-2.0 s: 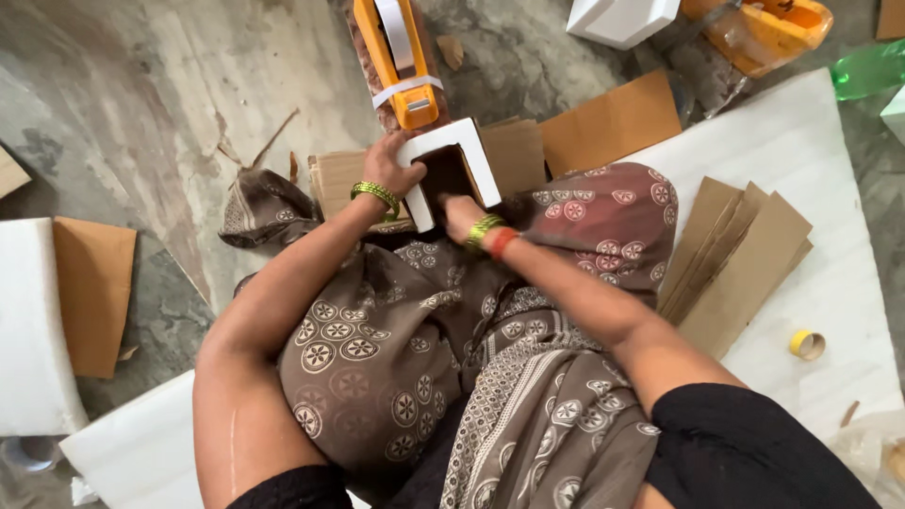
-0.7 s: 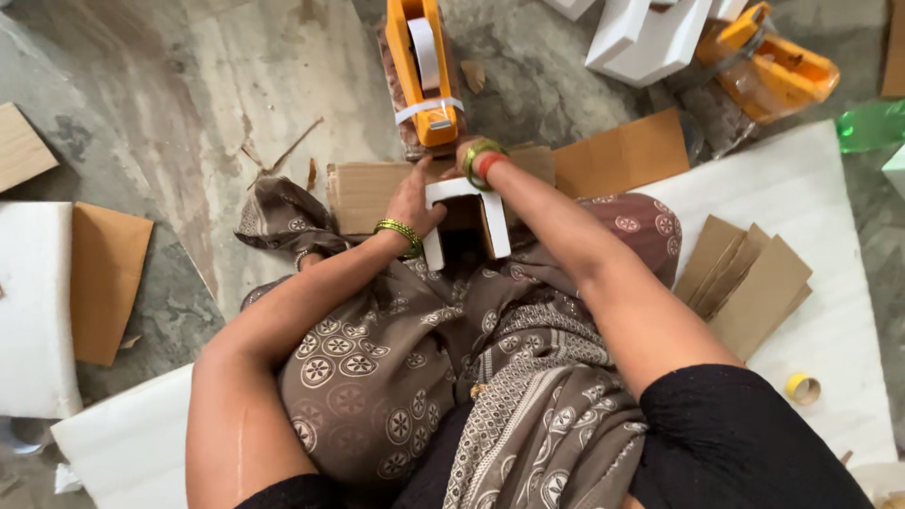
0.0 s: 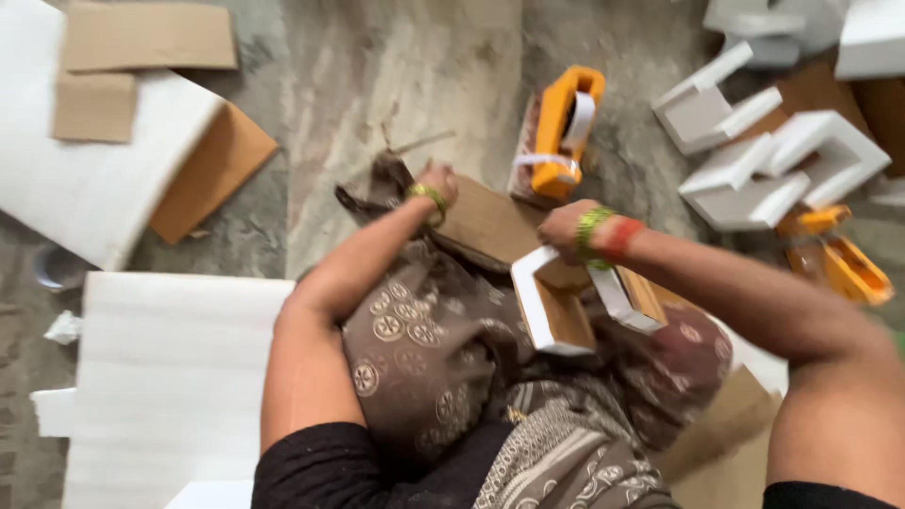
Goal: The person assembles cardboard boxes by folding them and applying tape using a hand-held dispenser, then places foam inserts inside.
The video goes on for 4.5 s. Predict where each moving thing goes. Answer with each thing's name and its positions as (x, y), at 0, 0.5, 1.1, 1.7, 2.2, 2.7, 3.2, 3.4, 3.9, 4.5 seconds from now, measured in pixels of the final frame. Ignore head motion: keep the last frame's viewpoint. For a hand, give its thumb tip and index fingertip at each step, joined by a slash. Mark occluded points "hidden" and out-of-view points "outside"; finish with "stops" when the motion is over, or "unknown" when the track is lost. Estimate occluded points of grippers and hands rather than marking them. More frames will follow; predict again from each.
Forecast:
white U-shaped foam insert: (738, 185) (738, 185) (729, 160) (720, 181) (589, 226) (548, 223) (537, 218) (535, 219) (516, 226) (510, 219)
tan cardboard strip: (506, 232) (506, 232) (506, 232) (506, 232) (506, 232) (506, 232) (506, 232) (506, 232) (506, 232) (570, 229)
left hand: (455, 182)/(452, 168) (443, 212)/(442, 193) (414, 223)/(401, 204) (433, 215)/(406, 199) (430, 200)/(416, 186) (436, 197)/(433, 174) (436, 197)/(435, 174) (438, 197)/(437, 174) (495, 228)/(492, 195) (501, 221)/(488, 199)

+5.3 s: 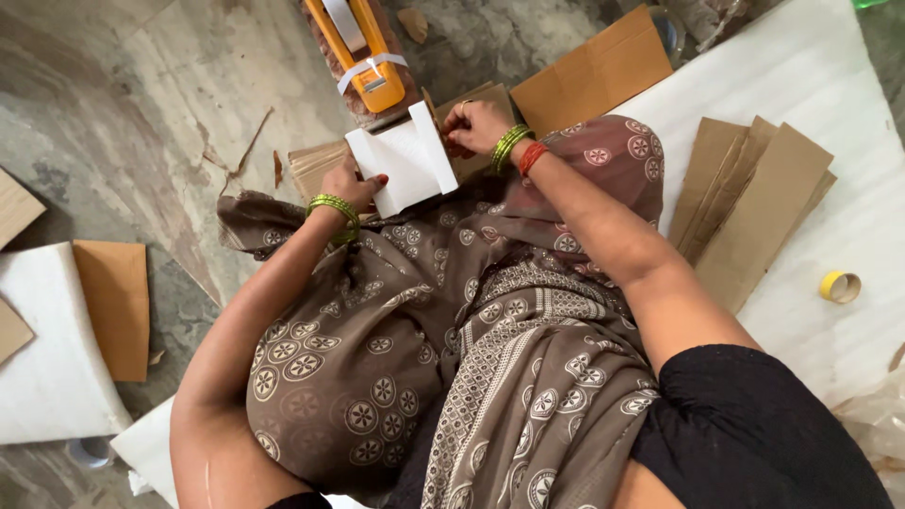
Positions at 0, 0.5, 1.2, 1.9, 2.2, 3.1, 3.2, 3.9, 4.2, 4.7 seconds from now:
tan cardboard strip: (452, 141) (465, 141) (470, 142) (465, 144) (449, 163) (416, 212) (421, 208) hidden hidden hidden
orange-brown cardboard sheet: (591, 72) (591, 72) (591, 72) (591, 72) (591, 72) (591, 72) (591, 72) (584, 86) (586, 86) (463, 80)
left hand: (382, 177)/(358, 158) (378, 180)/(351, 153) (379, 179)/(354, 156) (378, 178)/(358, 160) (376, 177)/(353, 154) (403, 178)/(386, 119) (406, 218)/(382, 128) (404, 225)/(375, 133) (407, 222)/(377, 136) (400, 213)/(358, 126)
right hand: (446, 135)/(445, 123) (480, 114)/(476, 79) (486, 141)/(481, 105) (481, 120)/(481, 85) (445, 132)/(415, 106) (435, 203)/(432, 178) (431, 203)/(427, 178) (579, 67)/(561, 36) (583, 52)/(588, 51) (502, 53)/(500, 49)

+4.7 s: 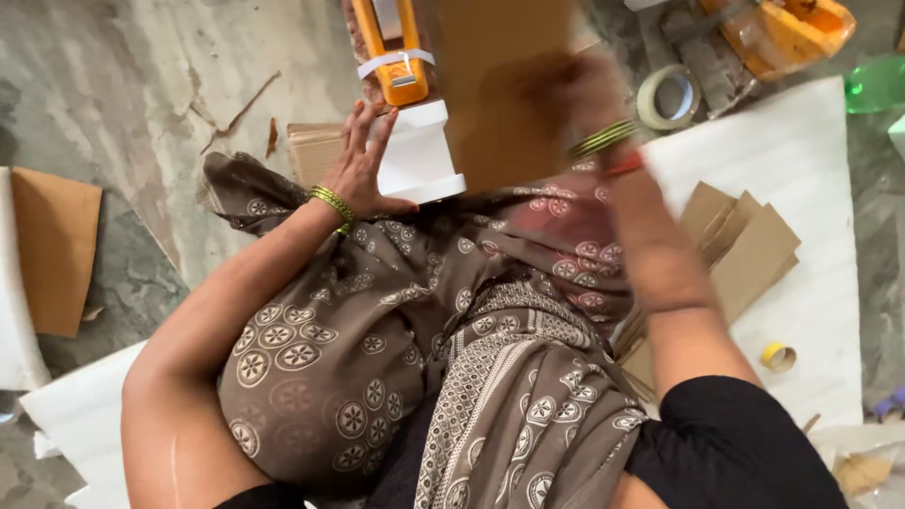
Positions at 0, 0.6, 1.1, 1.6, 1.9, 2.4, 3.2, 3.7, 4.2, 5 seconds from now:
white U-shaped foam insert: (416, 154) (378, 167) (427, 163) (427, 166) (424, 162) (422, 165) (424, 173) (417, 174) (423, 174) (417, 185)
orange-brown cardboard sheet: (506, 88) (421, 139) (428, 167) (422, 173) (421, 167) (413, 168) (410, 179) stops
left hand: (411, 205)/(390, 108) (397, 191)/(375, 101) (385, 151)/(394, 113) (392, 143)/(394, 114) (392, 142)/(388, 115) (395, 146)/(389, 113) (396, 154)/(400, 119) (387, 154)/(402, 123) (383, 160)/(405, 128) (387, 166)/(405, 133)
right hand: (550, 71)/(548, 66) (435, 155)/(450, 148) (439, 165)/(455, 157) (446, 153)/(458, 150) (452, 147)/(471, 146) (435, 134)/(436, 105) (418, 84)/(425, 89) (437, 171)/(442, 160) (440, 147)/(453, 131) (423, 107)/(424, 115)

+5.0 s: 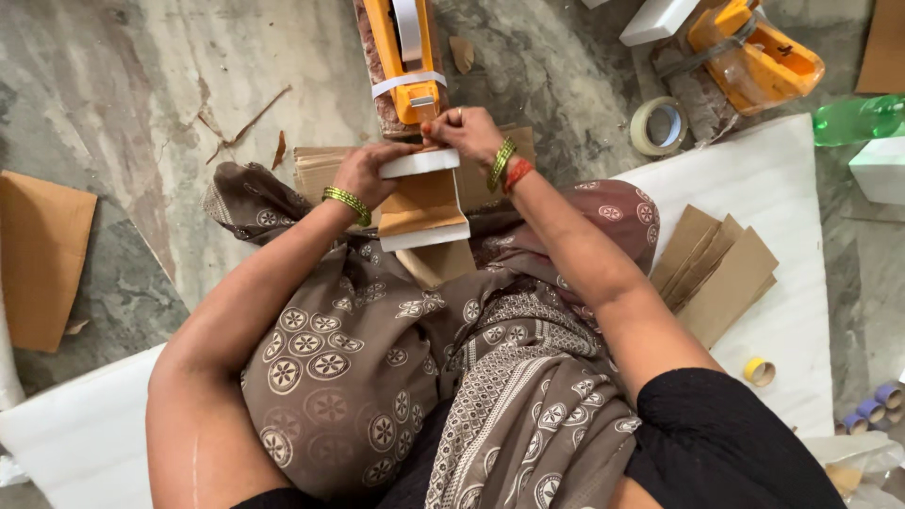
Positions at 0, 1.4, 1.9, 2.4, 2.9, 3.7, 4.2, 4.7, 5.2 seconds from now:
white U-shaped foam insert: (421, 199) (434, 192) (434, 191) (436, 191) (432, 195) (436, 205) (436, 198) (438, 194) (459, 177)
tan cardboard strip: (438, 260) (435, 262) (430, 262) (435, 261) (432, 264) (441, 268) (441, 262) (437, 258) (494, 142)
orange-brown cardboard sheet: (420, 201) (429, 195) (423, 197) (427, 195) (429, 198) (435, 208) (433, 199) (435, 196) (461, 178)
left hand: (392, 179)/(412, 148) (408, 170)/(403, 142) (411, 168)/(415, 142) (404, 185)/(413, 142) (411, 179)/(408, 151) (414, 182)/(414, 158) (412, 176)/(395, 136) (404, 165)/(395, 140) (423, 174)/(387, 154)
right hand: (429, 123)/(429, 131) (406, 78)/(407, 82) (415, 194)/(413, 197) (414, 188)/(414, 176) (427, 151)/(429, 154) (400, 120)/(408, 133) (402, 143)/(408, 125) (452, 174)/(445, 144) (484, 168)/(503, 151)

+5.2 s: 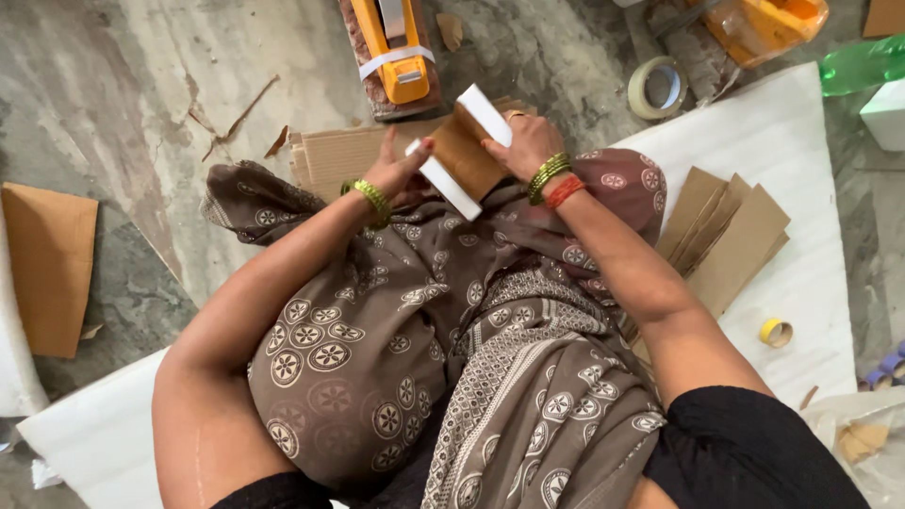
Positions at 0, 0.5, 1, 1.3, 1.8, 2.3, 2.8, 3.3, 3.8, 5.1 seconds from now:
white U-shaped foam insert: (461, 153) (439, 171) (431, 171) (425, 175) (415, 174) (415, 177) (416, 177) (414, 190) (426, 191) (436, 172)
tan cardboard strip: (495, 116) (416, 122) (413, 121) (414, 124) (407, 121) (408, 124) (410, 128) (409, 138) (421, 142) (434, 123)
orange-brown cardboard sheet: (462, 154) (436, 171) (428, 172) (420, 179) (411, 177) (411, 181) (413, 182) (413, 192) (423, 193) (431, 175)
left hand: (425, 149)/(388, 134) (397, 164)/(401, 117) (396, 163)/(410, 118) (396, 159)/(415, 124) (392, 154)/(408, 126) (384, 152)/(407, 125) (383, 152)/(408, 128) (384, 168)/(406, 138) (398, 175)/(405, 149) (420, 147)/(419, 121)
right hand: (485, 142)/(504, 125) (485, 160)/(496, 169) (443, 129)/(421, 113) (430, 93)/(432, 84) (429, 99)/(430, 102) (445, 170)/(450, 152) (433, 149)/(447, 135) (424, 103)/(420, 110) (429, 140)/(431, 138) (417, 172)/(419, 175)

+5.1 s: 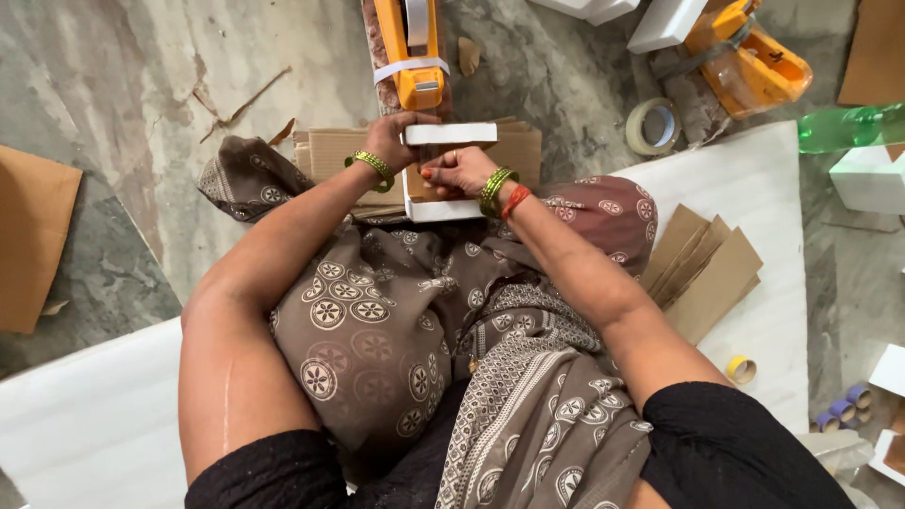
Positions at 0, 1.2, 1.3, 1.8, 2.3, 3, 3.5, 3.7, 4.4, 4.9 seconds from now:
white U-shaped foam insert: (447, 171) (449, 187) (449, 190) (450, 187) (454, 192) (445, 157) (443, 153) (437, 151) (444, 149) (449, 171)
tan cardboard strip: (450, 123) (445, 141) (445, 144) hidden hidden (480, 148) (490, 167) (479, 127) (486, 143) hidden
orange-brown cardboard sheet: (441, 174) (449, 187) (449, 190) (451, 188) (453, 192) (443, 174) (442, 171) (437, 168) (442, 162) (448, 187)
left hand: (433, 145)/(434, 120) (428, 164)/(430, 138) (429, 164)/(431, 140) (429, 164)/(419, 145) (429, 171)/(427, 145) (420, 153)/(421, 129) (419, 142)/(414, 113) (417, 137)/(411, 108) (420, 141)/(420, 111) (423, 155)/(423, 124)
right hand: (427, 170)/(428, 173) (430, 114)/(435, 122) (430, 105)/(434, 117) (421, 119)/(435, 117) (436, 134)/(440, 124) (494, 127)/(485, 106) (441, 89)/(443, 97) (454, 149)/(449, 151) (437, 158)/(436, 153) (462, 165)/(455, 158)

